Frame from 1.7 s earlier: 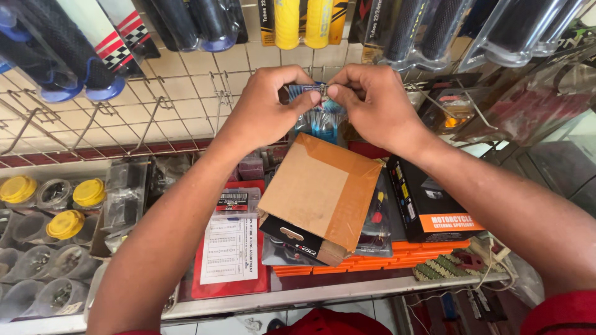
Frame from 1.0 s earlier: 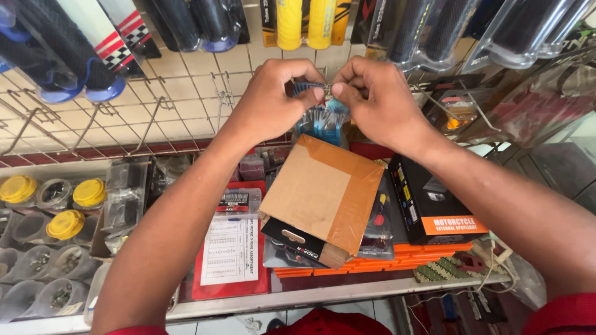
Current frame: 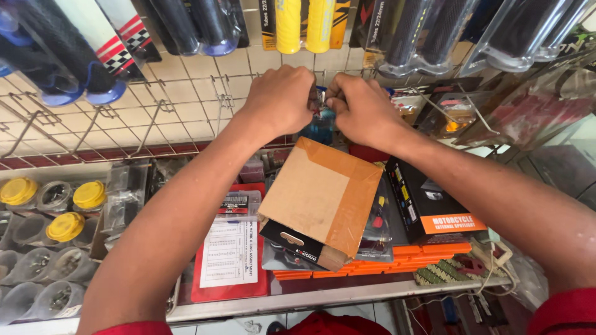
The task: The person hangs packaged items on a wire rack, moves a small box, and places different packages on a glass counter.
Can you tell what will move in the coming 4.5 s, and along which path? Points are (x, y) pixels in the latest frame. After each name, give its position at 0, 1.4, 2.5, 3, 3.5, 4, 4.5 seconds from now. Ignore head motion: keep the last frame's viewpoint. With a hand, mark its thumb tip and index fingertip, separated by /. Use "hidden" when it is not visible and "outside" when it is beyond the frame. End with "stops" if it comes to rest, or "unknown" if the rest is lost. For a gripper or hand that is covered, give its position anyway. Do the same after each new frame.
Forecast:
left hand: (305, 108)/(302, 95) (302, 105)/(304, 84) (301, 109)/(301, 93) (297, 109)/(301, 92) (283, 113)/(289, 99) (263, 156)/(271, 124) (162, 292)/(150, 268)
right hand: (335, 103)/(332, 98) (341, 116)/(343, 107) (348, 119)/(334, 99) (341, 125)/(337, 103) (369, 114)/(346, 85) (336, 143)/(327, 117) (246, 268)/(220, 216)

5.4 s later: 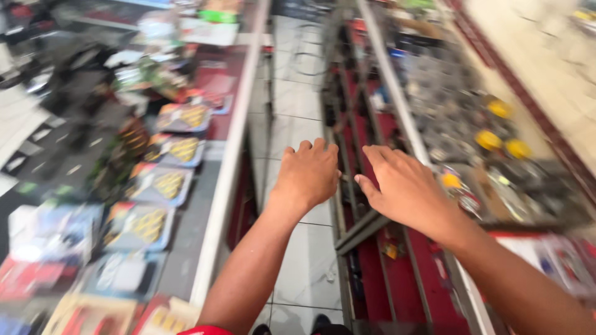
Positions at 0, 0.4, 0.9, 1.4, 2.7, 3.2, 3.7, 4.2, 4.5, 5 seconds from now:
dark blister pack with purple part: hidden outside outside outside outside outside outside (109, 292) (212, 237) (379, 206)
left hand: (335, 176)/(326, 160) (272, 197)/(259, 185) (201, 272)/(182, 262) outside (29, 313)/outside outside (4, 334)/outside (140, 307)/(84, 292) (227, 263)/(189, 234) (377, 225)/(363, 199)
right hand: (361, 178)/(370, 150) (284, 193)/(280, 167) (222, 261)/(201, 239) outside/(69, 334) (32, 325)/(13, 318) (8, 325)/outside outside (112, 248)/(94, 230) (222, 199)/(216, 186) (387, 176)/(383, 174)

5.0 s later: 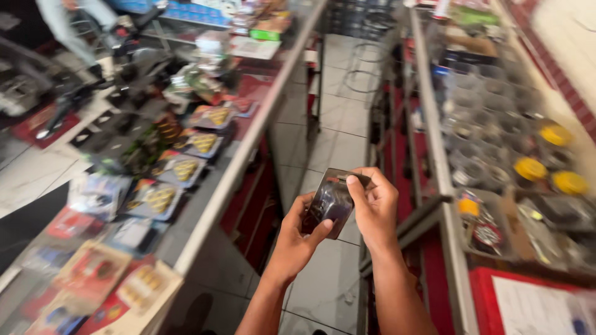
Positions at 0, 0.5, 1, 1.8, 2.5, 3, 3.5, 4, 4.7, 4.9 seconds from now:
dark blister pack with purple part: (333, 203) (430, 216) (527, 215) outside outside outside outside outside outside outside
left hand: (332, 222)/(326, 196) (429, 210)/(429, 200) (526, 222)/(529, 218) outside outside outside outside outside outside outside
right hand: (350, 176)/(348, 174) (445, 201)/(443, 199) (536, 224)/(543, 223) outside outside outside outside outside outside outside

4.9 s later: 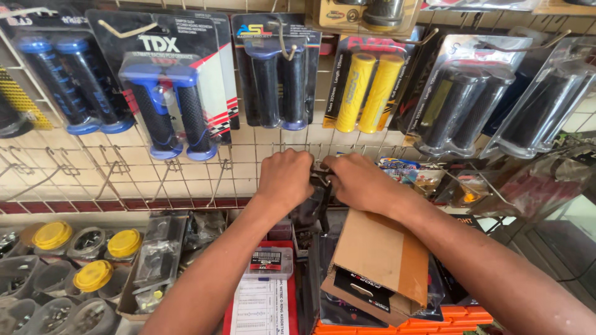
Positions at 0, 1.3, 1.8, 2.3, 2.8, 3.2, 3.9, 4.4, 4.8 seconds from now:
dark blister pack with purple part: (317, 195) (317, 177) (320, 175) (318, 181) (319, 184) (330, 193) (330, 193) hidden hidden
left hand: (304, 184)/(303, 171) (307, 162)/(309, 158) (311, 162)/(308, 167) (307, 155)/(309, 155) (303, 161)/(306, 156) (298, 175)/(297, 165) (230, 258)/(221, 246) outside outside
right hand: (337, 179)/(329, 168) (321, 185)/(320, 177) (322, 188)/(324, 181) (322, 189)/(323, 180) (328, 190)/(330, 169) (328, 190)/(326, 169) (270, 255)/(256, 219) outside outside

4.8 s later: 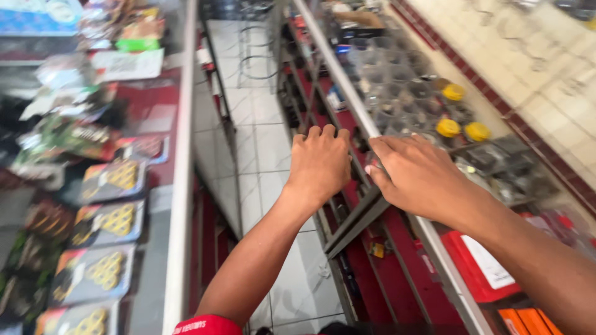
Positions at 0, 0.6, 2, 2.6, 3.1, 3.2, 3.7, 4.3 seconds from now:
left hand: (344, 160)/(339, 145) (228, 182)/(213, 173) outside outside outside outside outside outside
right hand: (370, 170)/(376, 146) (236, 183)/(223, 160) outside outside outside outside outside outside

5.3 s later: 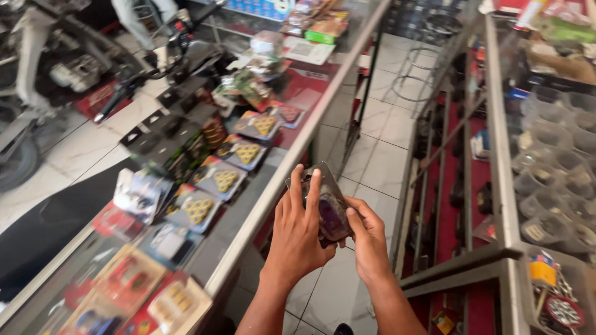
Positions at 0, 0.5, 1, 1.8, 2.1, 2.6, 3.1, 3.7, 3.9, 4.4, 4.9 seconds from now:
dark blister pack with purple part: (326, 205) (399, 201) (479, 207) outside outside outside outside outside outside outside outside
left hand: (334, 242)/(314, 171) (417, 236)/(385, 162) (461, 207)/(459, 211) outside outside outside unknown
right hand: (349, 208)/(336, 201) (417, 200)/(406, 201) (496, 217)/(484, 210) outside outside unknown

